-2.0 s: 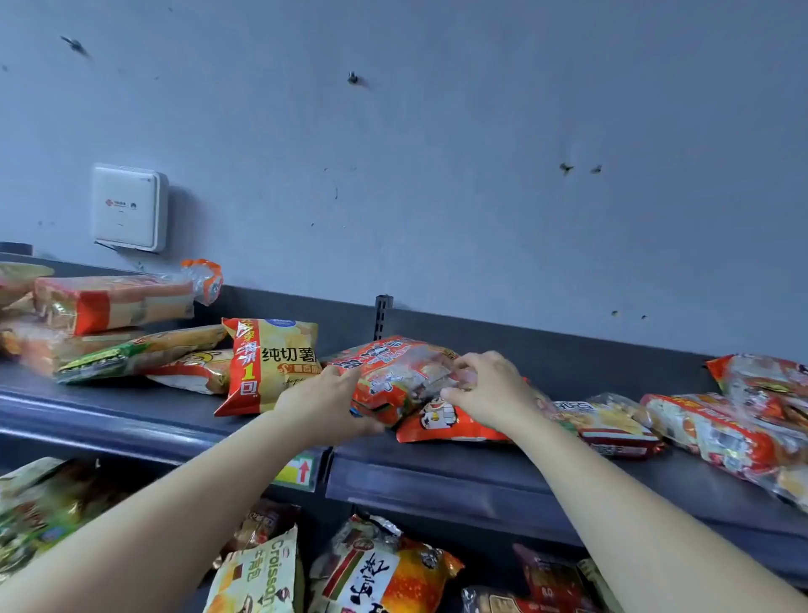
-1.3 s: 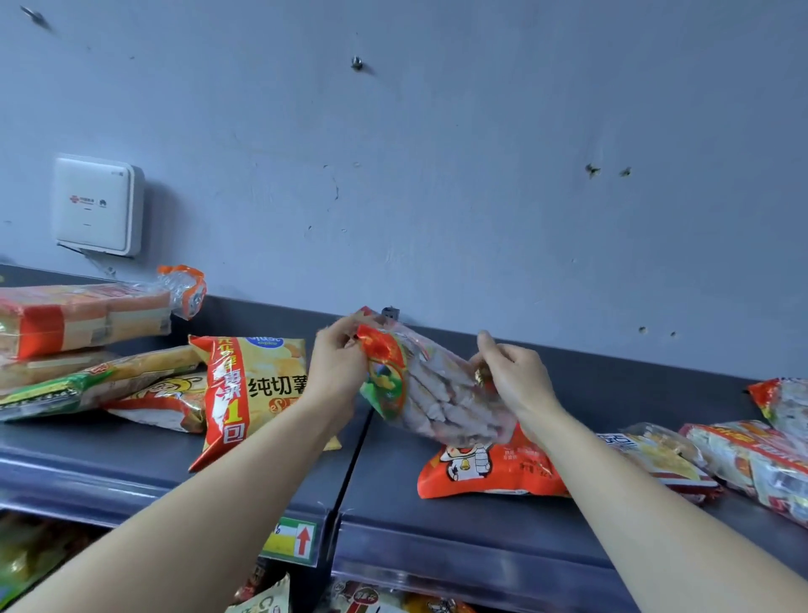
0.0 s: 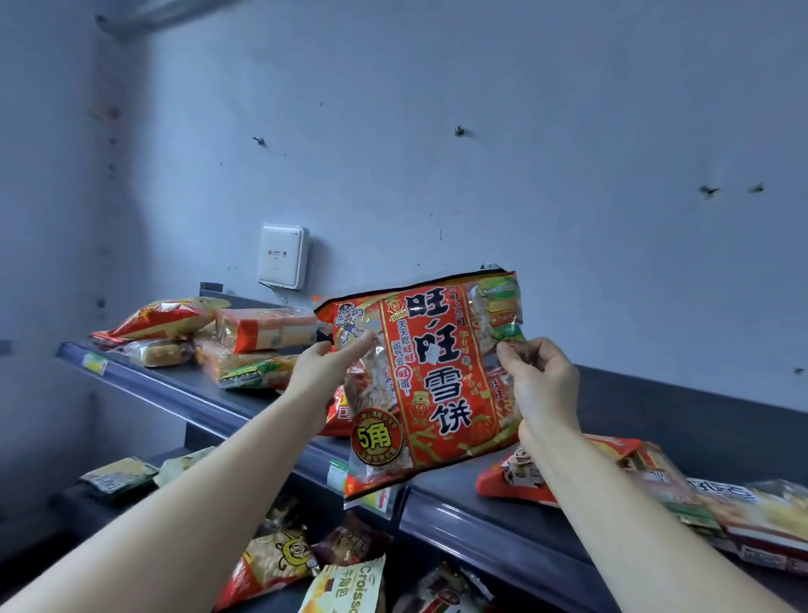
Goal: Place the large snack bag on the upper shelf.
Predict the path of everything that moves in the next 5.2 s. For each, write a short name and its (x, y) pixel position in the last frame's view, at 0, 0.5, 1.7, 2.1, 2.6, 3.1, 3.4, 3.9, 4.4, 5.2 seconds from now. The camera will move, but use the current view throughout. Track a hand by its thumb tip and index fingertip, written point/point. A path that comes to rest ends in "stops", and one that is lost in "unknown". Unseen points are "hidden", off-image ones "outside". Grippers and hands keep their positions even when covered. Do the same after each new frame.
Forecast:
red Want Want snow cracker bag: (427, 377) (273, 334) (118, 260) (119, 264) (128, 262) (165, 269) (186, 272) (196, 276) (221, 295) (271, 313)
large yellow and red potato chip bag: (164, 319) (164, 319) (114, 308) (112, 301) (154, 313) (208, 312) (238, 307) (321, 335) stops
small yellow Copico potato chip bag: hidden hidden hidden hidden (145, 309) (145, 309) (145, 309) (145, 309) (145, 309) (179, 318)
clear pastry pack with purple label: (225, 359) (225, 359) (225, 359) (225, 359) (225, 359) (225, 359) (225, 359) (233, 360) (265, 376) (279, 379)
left hand: (375, 330)/(344, 342) (218, 335)/(217, 349) (49, 261)/(49, 268) (53, 260)/(53, 268) (72, 260)/(70, 267) (112, 267)/(113, 273) (137, 269)/(138, 275) (148, 268)/(150, 273) (175, 284)/(174, 288) (196, 327)/(179, 329)
right hand: (502, 343)/(512, 358) (330, 295)/(330, 308) (160, 333)/(176, 303) (107, 347)/(132, 323) (185, 328)/(185, 315) (229, 303)/(226, 299) (249, 295)/(249, 290) (220, 351)/(236, 332) (256, 356)/(277, 344) (285, 304)/(297, 302)

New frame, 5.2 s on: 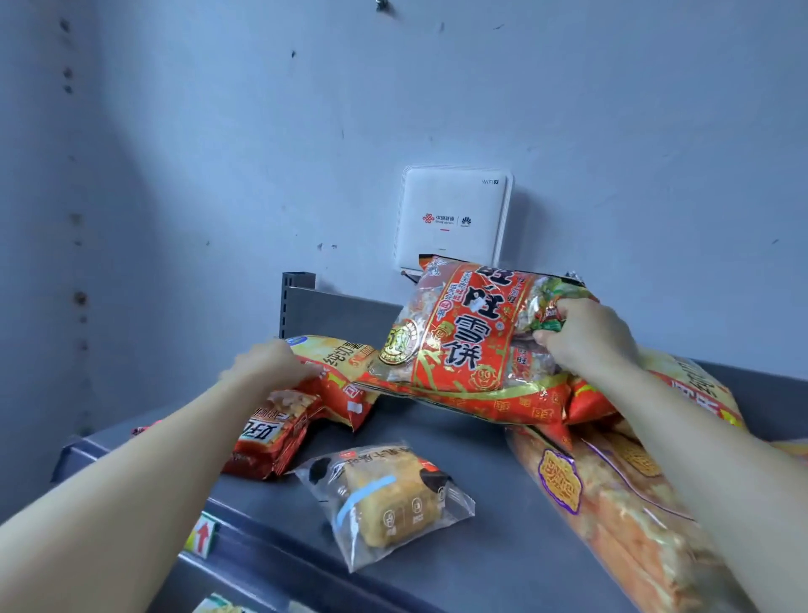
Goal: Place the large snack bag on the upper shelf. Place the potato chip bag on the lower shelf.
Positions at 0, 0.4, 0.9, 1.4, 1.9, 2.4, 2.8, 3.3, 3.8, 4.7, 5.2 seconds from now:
red Want Want snow cracker bag: (477, 339) (480, 343) (510, 363) (496, 367) (491, 377) (481, 337) stops
small yellow Copico potato chip bag: (331, 373) (334, 372) (341, 374) (328, 361) (390, 249) (474, 302) (411, 463) outside outside (224, 590) (243, 561)
cream croissant bag: outside outside outside outside outside outside outside hidden hidden outside (343, 604)
left hand: (323, 369)/(287, 373) (276, 362)/(290, 365) (361, 399)/(326, 362) (330, 382)/(325, 375) (350, 311)/(344, 314) (411, 414)/(377, 354) (280, 307)/(287, 319) outside outside outside/(199, 612) (232, 606)/(217, 582)
right hand: (538, 328)/(555, 321) (535, 344)/(558, 338) (569, 353)/(578, 326) (559, 371)/(591, 375) (526, 303)/(579, 311) (503, 351)/(520, 308) outside/(482, 388) outside outside outside/(329, 597) (355, 595)/(363, 585)

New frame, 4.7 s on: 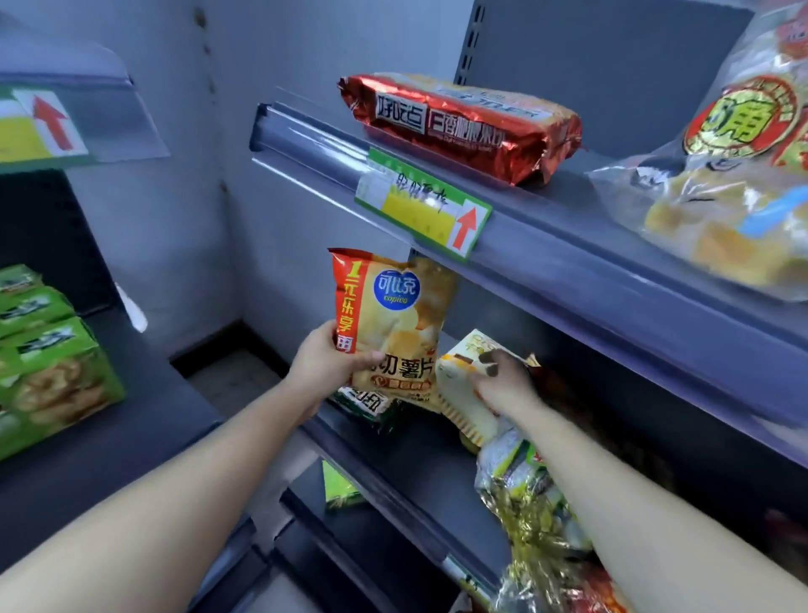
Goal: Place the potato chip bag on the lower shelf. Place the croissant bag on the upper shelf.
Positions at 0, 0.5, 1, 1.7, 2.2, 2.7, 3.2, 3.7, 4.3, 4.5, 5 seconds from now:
small yellow Copico potato chip bag: (391, 326) (401, 310) (451, 308) (448, 298) (448, 298) (448, 298) (448, 298) (448, 298) hidden hidden hidden
cream croissant bag: (473, 386) (486, 371) (537, 342) (495, 350) (460, 435) outside hidden hidden hidden hidden hidden
left hand: (383, 360)/(368, 336) (397, 341)/(379, 319) (434, 349)/(404, 298) (456, 303)/(455, 335) (423, 416)/(435, 386) outside/(505, 510) unknown
right hand: (467, 373)/(477, 362) (502, 368)/(508, 363) (584, 359)/(579, 352) (525, 358)/(527, 360) (504, 433)/(513, 432) outside/(571, 588) unknown

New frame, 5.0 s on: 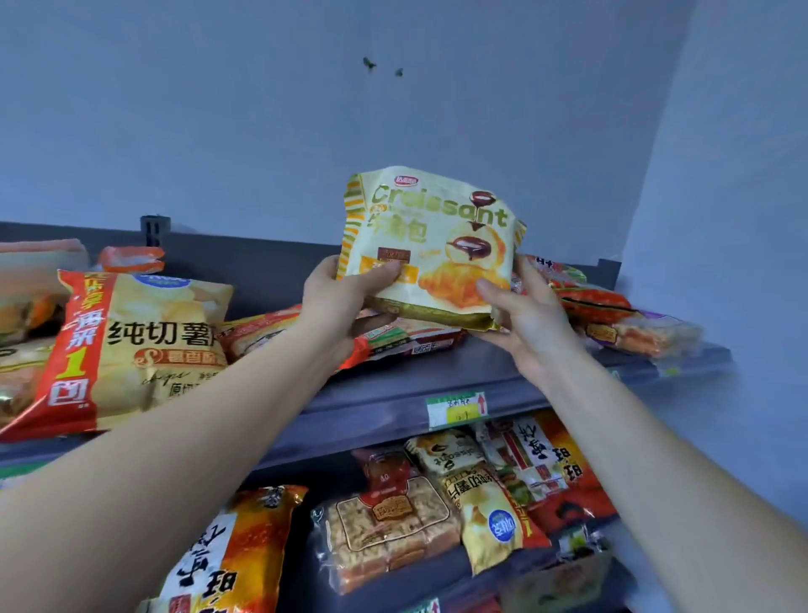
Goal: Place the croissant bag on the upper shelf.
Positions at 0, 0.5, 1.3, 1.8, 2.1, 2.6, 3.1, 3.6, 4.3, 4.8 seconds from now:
cream croissant bag: (432, 249) (563, 233) (585, 279) (589, 287) (582, 283) (557, 321) (545, 327) stops
small clear toast packet: (563, 344) (563, 344) (563, 344) (579, 345) (557, 327) (552, 318) (630, 430) (642, 471) (619, 456) (610, 448)
orange Want Want rice cracker bag: (545, 465) (545, 465) (545, 465) (545, 465) (545, 465) (545, 465) (545, 465) (545, 465) (537, 454) (527, 449)
left hand: (401, 268)/(377, 262) (483, 285)/(463, 279) (561, 342)/(550, 338) (574, 356)/(566, 335) (538, 296)/(533, 300) (525, 288)/(537, 302) (594, 391)/(595, 403) (607, 450)/(604, 452) (607, 513)/(583, 492) (556, 484)/(551, 465)
right hand: (472, 285)/(491, 251) (598, 257)/(612, 250) (617, 291)/(625, 284) (613, 298)/(633, 293) (602, 302)/(618, 294) (579, 336)/(587, 324) (664, 362)/(620, 387) (654, 442)/(654, 441) (631, 441)/(633, 441) (631, 442)/(630, 439)

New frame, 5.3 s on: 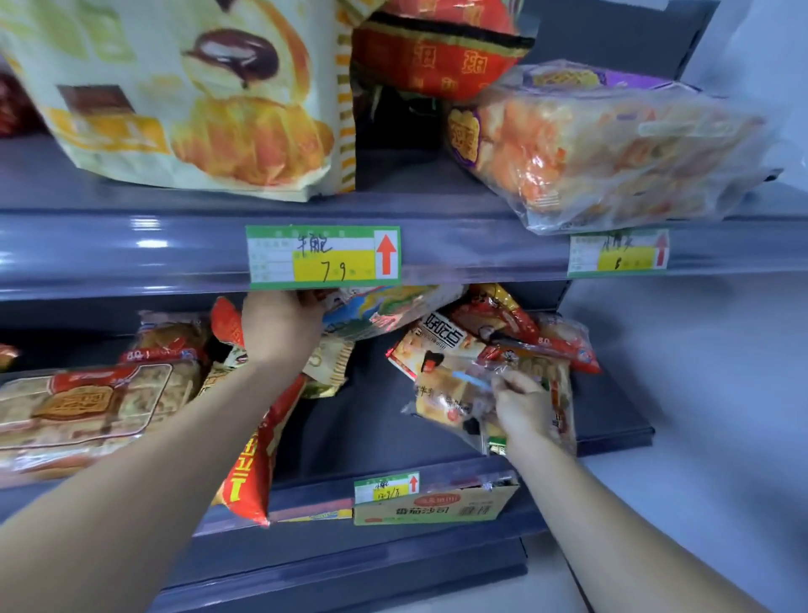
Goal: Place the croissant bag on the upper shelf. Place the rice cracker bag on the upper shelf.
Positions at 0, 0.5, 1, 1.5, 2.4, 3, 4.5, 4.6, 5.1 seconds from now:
small clear toast packet: (454, 396) (400, 432) stops
orange Want Want rice cracker bag: (366, 310) (366, 345) (337, 385) (337, 378) outside hidden hidden hidden hidden
left hand: (302, 285)/(305, 291) (267, 299)/(281, 271) unknown
right hand: (492, 381)/(489, 374) (465, 396)/(455, 390) (428, 412)/(424, 416) (425, 425)/(434, 412) outside unknown

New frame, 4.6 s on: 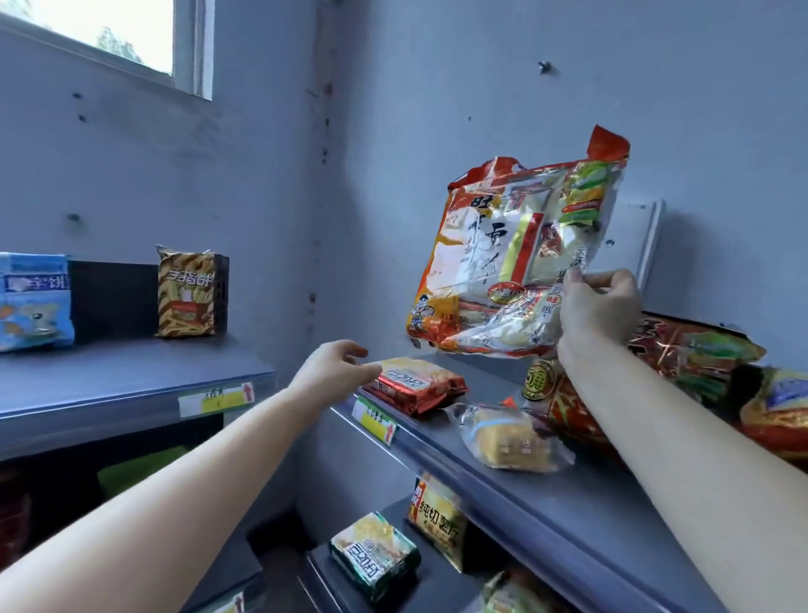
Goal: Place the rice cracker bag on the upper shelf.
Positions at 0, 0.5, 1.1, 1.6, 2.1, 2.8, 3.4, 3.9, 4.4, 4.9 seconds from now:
orange Want Want rice cracker bag: (518, 253) (494, 280) (470, 318) (457, 279) (457, 279) hidden hidden hidden hidden hidden
red Haochidian biscuit pack: (414, 384) (415, 386) (411, 387) (428, 354) (567, 297) hidden hidden hidden hidden hidden
left hand: (382, 368)/(370, 354) (400, 359)/(380, 350) (385, 363)/(385, 359) (420, 312)/(428, 312) (493, 320)/(478, 280) outside unknown
right hand: (577, 263)/(586, 283) (537, 283)/(537, 296) (521, 346)/(526, 344) (444, 320)/(446, 297) (622, 302)/(630, 304) unknown

